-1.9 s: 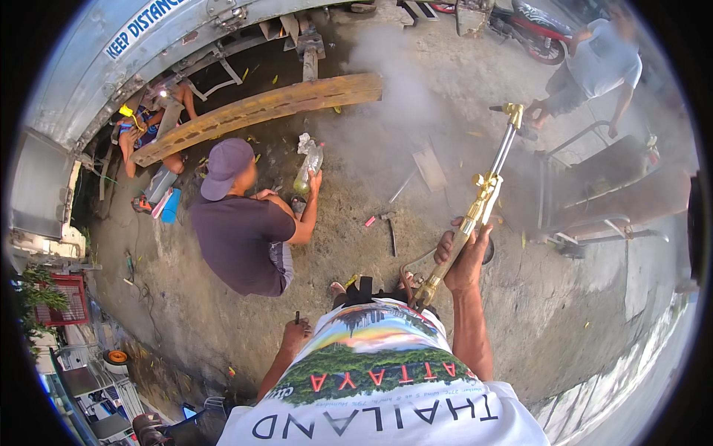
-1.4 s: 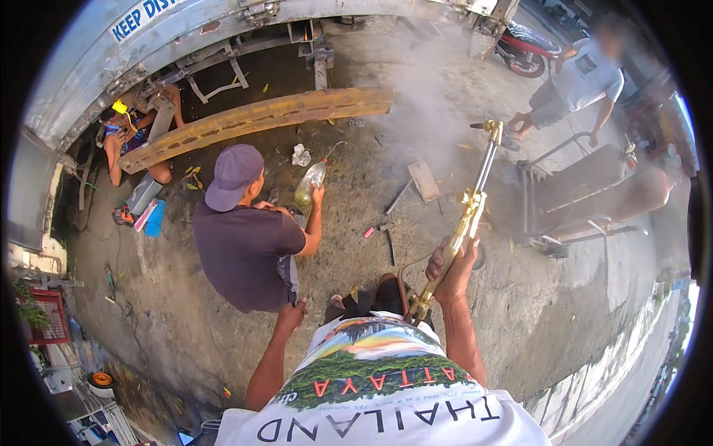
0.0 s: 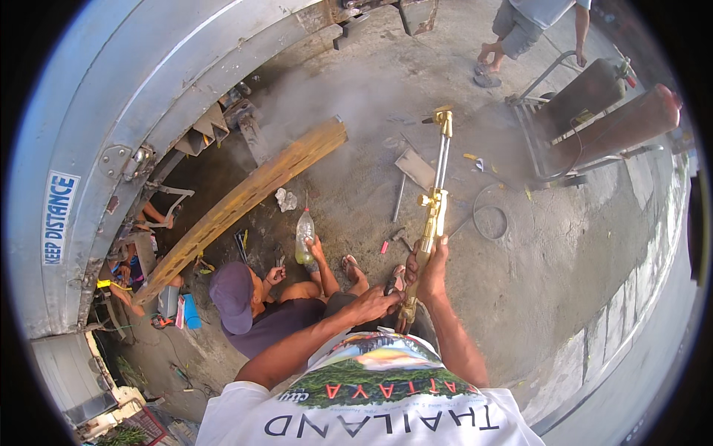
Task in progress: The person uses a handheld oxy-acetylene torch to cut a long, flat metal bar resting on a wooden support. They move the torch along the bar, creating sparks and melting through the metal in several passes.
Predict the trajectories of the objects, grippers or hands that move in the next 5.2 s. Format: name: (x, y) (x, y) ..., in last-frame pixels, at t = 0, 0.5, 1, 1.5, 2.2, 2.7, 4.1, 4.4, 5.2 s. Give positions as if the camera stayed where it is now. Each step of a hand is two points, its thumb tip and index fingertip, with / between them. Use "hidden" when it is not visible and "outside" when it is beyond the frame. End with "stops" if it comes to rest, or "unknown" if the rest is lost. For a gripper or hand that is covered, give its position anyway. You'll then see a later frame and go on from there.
brass oxy-acetylene cutting torch: (435, 217) (423, 209) (419, 198) (430, 195) (477, 194) (463, 196) (369, 182) (364, 182) (352, 181)
small black lighter: (391, 287) (385, 150) (399, 110) (410, 116) (404, 250) (398, 246) (364, 162) (357, 162) (341, 168)
left hand: (406, 300)/(394, 308) (381, 162)/(374, 159) (407, 120)/(391, 124) (429, 118)/(410, 131) (417, 253)/(410, 264) (407, 249)/(396, 262) (364, 163)/(357, 176) (360, 163)/(350, 175) (348, 164)/(341, 180)
right hand: (449, 235)/(417, 251) (434, 237)/(399, 247) (431, 225)/(393, 238) (444, 219)/(407, 233) (488, 214)/(451, 217) (473, 214)/(440, 218) (370, 200)/(342, 212) (363, 200)/(337, 211) (359, 198)/(332, 215)

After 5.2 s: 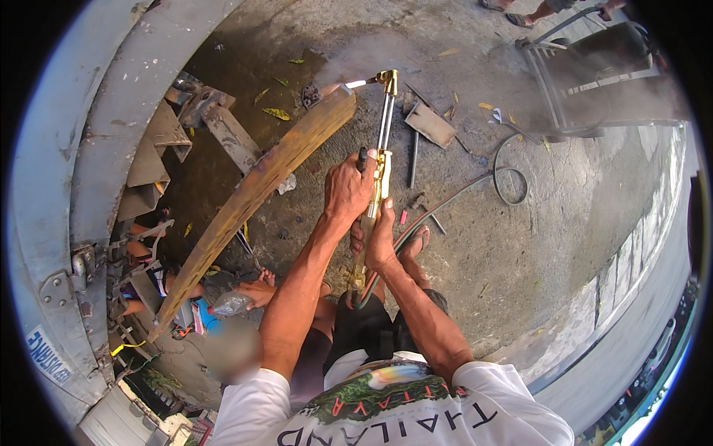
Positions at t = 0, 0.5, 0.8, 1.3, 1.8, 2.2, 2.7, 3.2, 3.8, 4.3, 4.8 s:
brass oxy-acetylene cutting torch: (380, 175) (379, 177) (389, 177) (402, 176) (387, 181) (372, 181) (370, 182) (365, 182) stops
small black lighter: (362, 159) (359, 157) (370, 155) (386, 153) (364, 164) (347, 169) (346, 168) (342, 169) stops
left hand: (372, 155)/(363, 174) (371, 153)/(362, 179) (376, 163)/(369, 160) (387, 169)/(388, 149) (379, 160)/(370, 180) (364, 165)/(358, 176) (364, 166)/(354, 182) (360, 166)/(351, 183) (358, 166)/(345, 185) stops
right hand: (392, 199)/(359, 223) (389, 200)/(359, 225) (396, 200)/(363, 221) (408, 200)/(373, 221) (394, 202)/(360, 221) (379, 204)/(349, 219) (377, 206)/(343, 225) (372, 205)/(341, 228) stops

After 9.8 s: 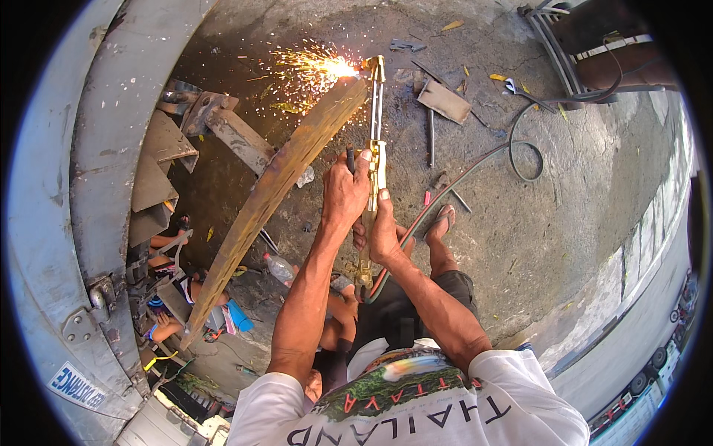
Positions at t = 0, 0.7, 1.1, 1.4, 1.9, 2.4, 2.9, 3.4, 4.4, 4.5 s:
brass oxy-acetylene cutting torch: (377, 167) (375, 166) (374, 166) (372, 166) (397, 163) (403, 167) (400, 169) stops
small black lighter: (350, 159) (347, 158) (347, 156) (345, 156) (376, 152) (384, 155) (379, 158) stops
left hand: (367, 152)/(359, 170) (366, 152)/(355, 170) (363, 151)/(355, 177) (363, 152)/(352, 171) (389, 146)/(379, 162) (396, 152)/(387, 166) (391, 155)/(383, 169) stops
right hand: (383, 192)/(359, 218) (381, 190)/(358, 213) (380, 190)/(356, 213) (380, 189)/(355, 211) (415, 183)/(378, 211) (421, 186)/(384, 214) (416, 188)/(383, 221) stops

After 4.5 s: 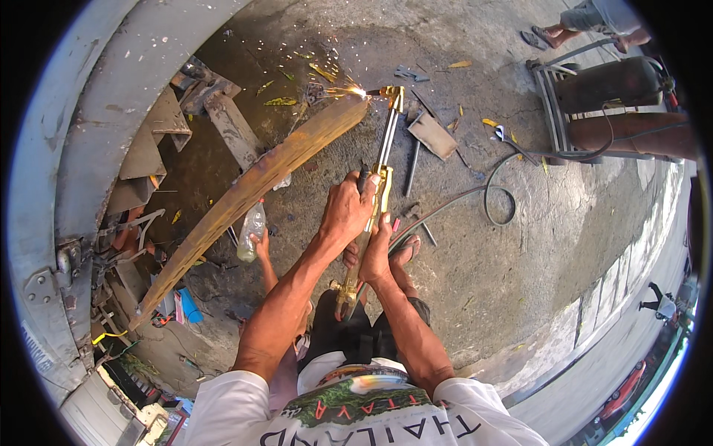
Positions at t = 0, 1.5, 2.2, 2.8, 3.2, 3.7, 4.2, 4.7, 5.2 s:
brass oxy-acetylene cutting torch: (381, 193) (378, 187) (375, 185) (374, 183) (374, 183) (374, 183) (394, 180) (443, 176) (419, 180)
small black lighter: (362, 178) (360, 172) (357, 171) (355, 170) (354, 169) (354, 168) (339, 186) (363, 248) (390, 197)
left hand: (375, 178)/(363, 190) (371, 171)/(361, 186) (369, 170)/(358, 183) (367, 168)/(356, 181) (367, 167)/(359, 179) (366, 167)/(356, 180) (360, 184)/(357, 201) (378, 244)/(373, 258) (414, 193)/(406, 206)

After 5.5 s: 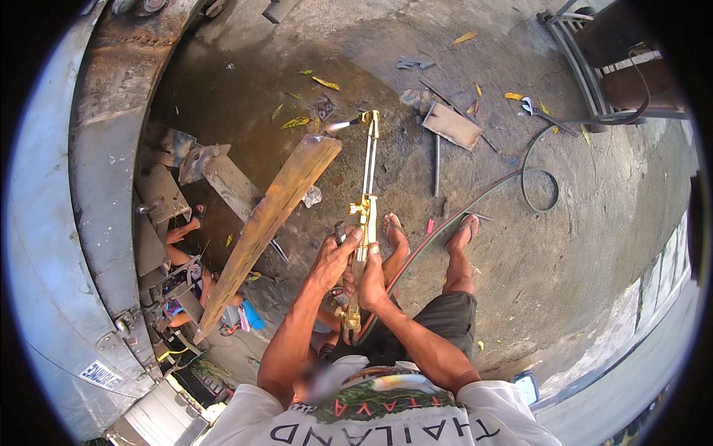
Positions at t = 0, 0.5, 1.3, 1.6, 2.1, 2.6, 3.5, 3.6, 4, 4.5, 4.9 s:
brass oxy-acetylene cutting torch: (367, 221) (350, 230) stops
left hand: (359, 230)/(365, 238) (345, 233)/(348, 246) (345, 230)/(343, 249) (348, 232)/(343, 250) (348, 234)/(344, 252) (345, 232)/(342, 252) (344, 234)/(342, 247) stops
right hand: (377, 242)/(349, 256) (355, 253)/(332, 266) (352, 252)/(328, 264) stops

